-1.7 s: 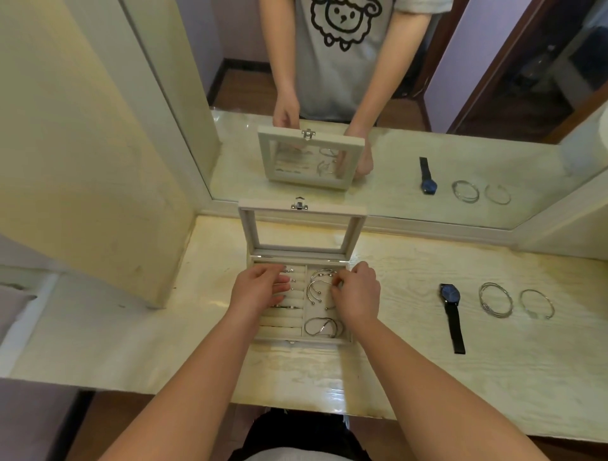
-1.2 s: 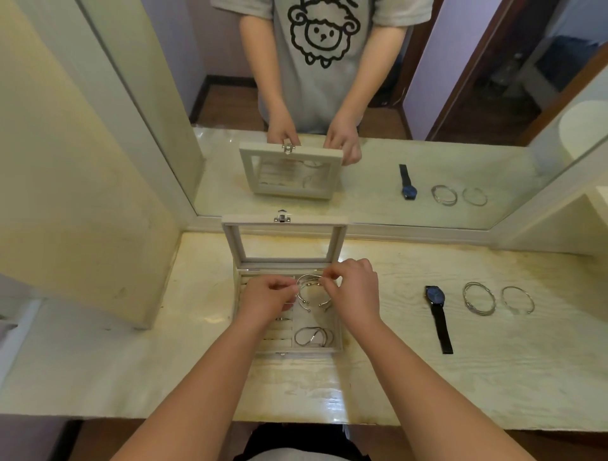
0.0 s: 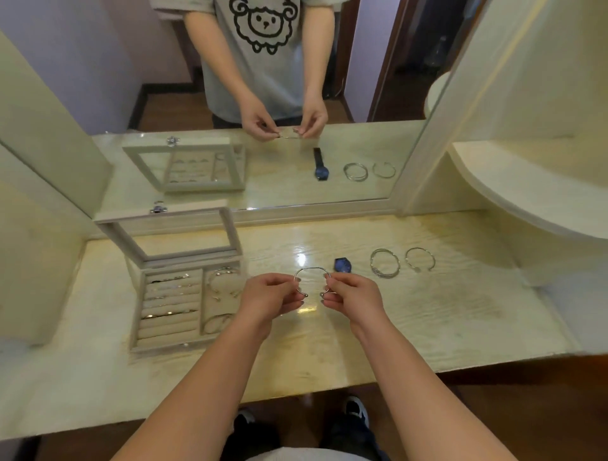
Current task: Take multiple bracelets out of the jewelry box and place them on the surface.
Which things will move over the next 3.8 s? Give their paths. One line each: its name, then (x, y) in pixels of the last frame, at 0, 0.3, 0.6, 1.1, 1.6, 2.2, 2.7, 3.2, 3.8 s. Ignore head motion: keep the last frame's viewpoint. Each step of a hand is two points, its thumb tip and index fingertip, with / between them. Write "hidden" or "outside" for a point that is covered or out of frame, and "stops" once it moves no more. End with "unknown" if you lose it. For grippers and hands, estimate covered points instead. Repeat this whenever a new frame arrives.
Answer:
silver open bangle with ball ends: (312, 282) (377, 283) (397, 286) (399, 295) stops
left hand: (296, 286)/(299, 284) (363, 289)/(360, 286) (381, 292)/(380, 290) (383, 299)/(391, 296) (373, 304)/(387, 298) (363, 274)/(367, 276) (266, 271)/(280, 271) (166, 280)/(177, 279) (162, 281)/(174, 277)
right hand: (326, 278)/(324, 279) (393, 283)/(391, 279) (413, 287)/(414, 280) (415, 295)/(413, 291) (411, 297)/(411, 294) (402, 267)/(396, 269) (331, 254)/(320, 260) (233, 274)/(227, 277) (232, 271)/(233, 266)

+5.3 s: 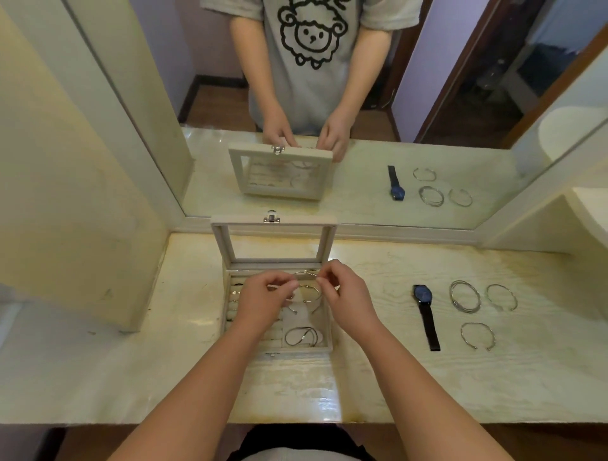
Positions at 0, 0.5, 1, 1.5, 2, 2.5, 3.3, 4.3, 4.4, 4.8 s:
thin silver decorated open bangle: (306, 290) (350, 309) (433, 327) (530, 337) (516, 338) (519, 337) hidden (517, 337) stops
left hand: (295, 283)/(298, 280) (331, 300)/(334, 298) (418, 320)/(417, 319) (513, 338)/(517, 334) (505, 336)/(514, 334) (501, 333)/(502, 325) (434, 298)/(439, 300) (268, 286)/(279, 286) (264, 283)/(276, 283) (262, 283)/(270, 285)
right hand: (321, 278)/(319, 281) (361, 293)/(359, 294) (451, 327)/(452, 323) (547, 334)/(545, 332) (533, 340)/(526, 335) (542, 337)/(534, 345) (504, 297)/(497, 300) (330, 296)/(325, 299) (325, 292)/(321, 292) (318, 288)/(314, 279)

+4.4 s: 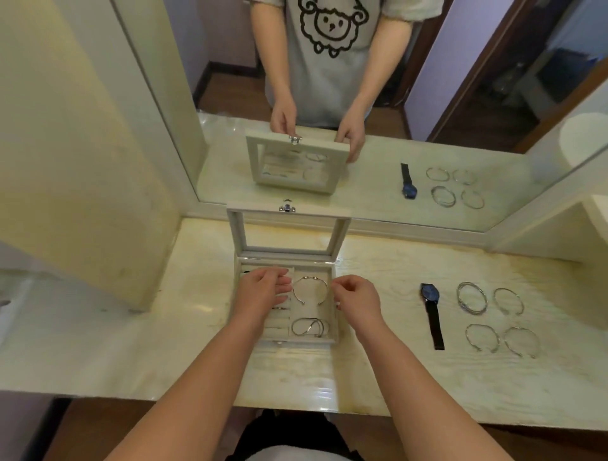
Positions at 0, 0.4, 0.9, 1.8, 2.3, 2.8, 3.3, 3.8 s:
silver beaded open bangle: (310, 290) (309, 289) (312, 283) (336, 285) (375, 301) (475, 342) (498, 367) (492, 372)
left hand: (276, 272)/(287, 272) (273, 272)/(281, 274) (276, 267)/(285, 268) (317, 280)/(319, 282) (355, 296)/(358, 297) (456, 340)/(459, 337) (483, 368)/(485, 362) (477, 374)/(482, 369)
right hand: (335, 285)/(330, 284) (327, 281)/(323, 272) (336, 275)/(331, 273) (355, 282)/(352, 283) (394, 305)/(391, 300) (494, 344)/(498, 340) (517, 366)/(519, 361) (513, 372)/(501, 362)

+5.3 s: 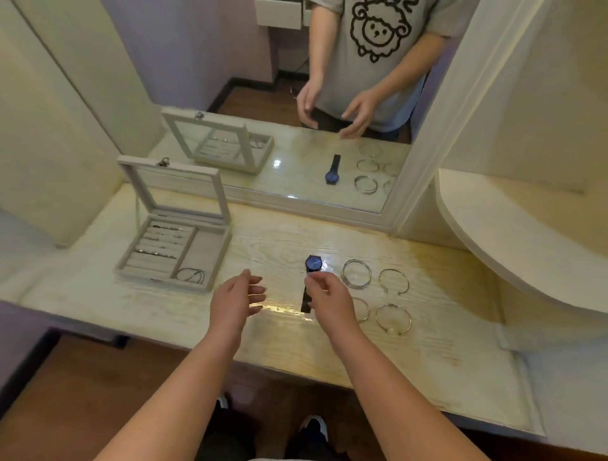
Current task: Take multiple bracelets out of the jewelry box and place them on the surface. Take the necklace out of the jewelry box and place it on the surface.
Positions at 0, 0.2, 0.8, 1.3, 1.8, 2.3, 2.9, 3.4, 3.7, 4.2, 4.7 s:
silver chain necklace: (190, 276) (190, 276) (190, 276) (190, 276) (188, 274) (181, 254) (176, 236) (178, 234) (178, 229) (187, 225) (179, 220)
left hand: (244, 272)/(261, 280) (214, 273)/(231, 278) (131, 245)/(145, 252) (133, 249)/(145, 251) (134, 247)/(145, 248) (146, 237)/(156, 238) (174, 224)/(183, 228) (173, 216)/(184, 219) (171, 213)/(182, 216) (183, 221)/(194, 220) (198, 212)/(209, 214)
right hand: (307, 276)/(306, 274) (275, 275)/(273, 275) (198, 262)/(194, 259) (204, 267)/(200, 263) (200, 266)/(195, 261) (188, 258)/(188, 257) (184, 231)/(182, 240) (190, 239)/(179, 242) (199, 237)/(196, 235) (196, 213)/(186, 206) (190, 195)/(186, 194)

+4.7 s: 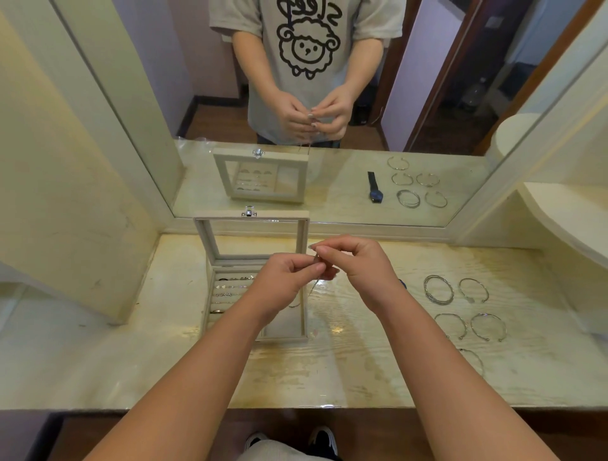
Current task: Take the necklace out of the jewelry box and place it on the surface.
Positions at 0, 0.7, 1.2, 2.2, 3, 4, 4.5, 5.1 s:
silver chain necklace: (313, 278) (323, 291) (367, 280) (380, 299) (379, 316) (379, 324) stops
left hand: (321, 264)/(332, 264) (332, 267)/(347, 277) (372, 281)/(379, 284) (386, 330)/(389, 334) (389, 357)/(389, 364) (388, 366)/(389, 382) (351, 322)/(363, 333) (308, 308)/(330, 309)
right hand: (318, 249)/(312, 247) (330, 253)/(319, 259) (365, 241)/(358, 242) (368, 267)/(369, 267) (365, 274)/(364, 274) (365, 275)/(370, 272) (389, 248)/(377, 267) (379, 285)/(356, 300)

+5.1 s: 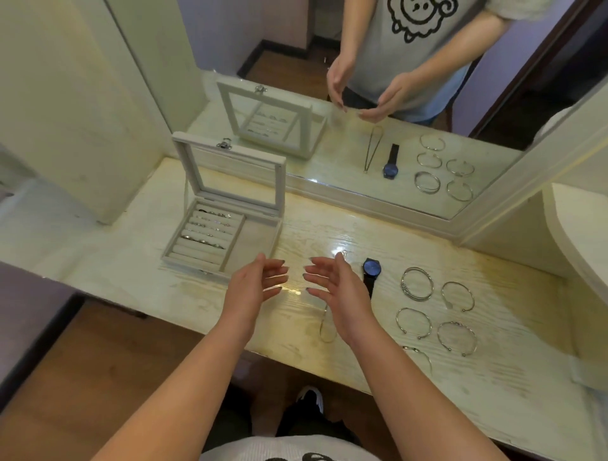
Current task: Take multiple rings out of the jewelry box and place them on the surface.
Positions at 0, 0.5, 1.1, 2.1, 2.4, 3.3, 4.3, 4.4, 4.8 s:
small silver ring: hidden hidden (204, 241) (218, 246) (218, 245) (274, 276) (453, 380) stops
left hand: (258, 254)/(282, 264) (179, 229)/(203, 240) (152, 204)/(173, 218) (168, 216)/(180, 221) (184, 222)/(194, 223) (271, 274)/(273, 269) (442, 380)/(449, 378) (443, 379)/(449, 376) (450, 380)/(459, 379)
right hand: (337, 253)/(309, 261) (249, 238)/(226, 243) (209, 242)/(214, 236) (221, 247)/(220, 247) (223, 243)/(221, 244) (279, 277)/(277, 277) (459, 380)/(458, 380) stops

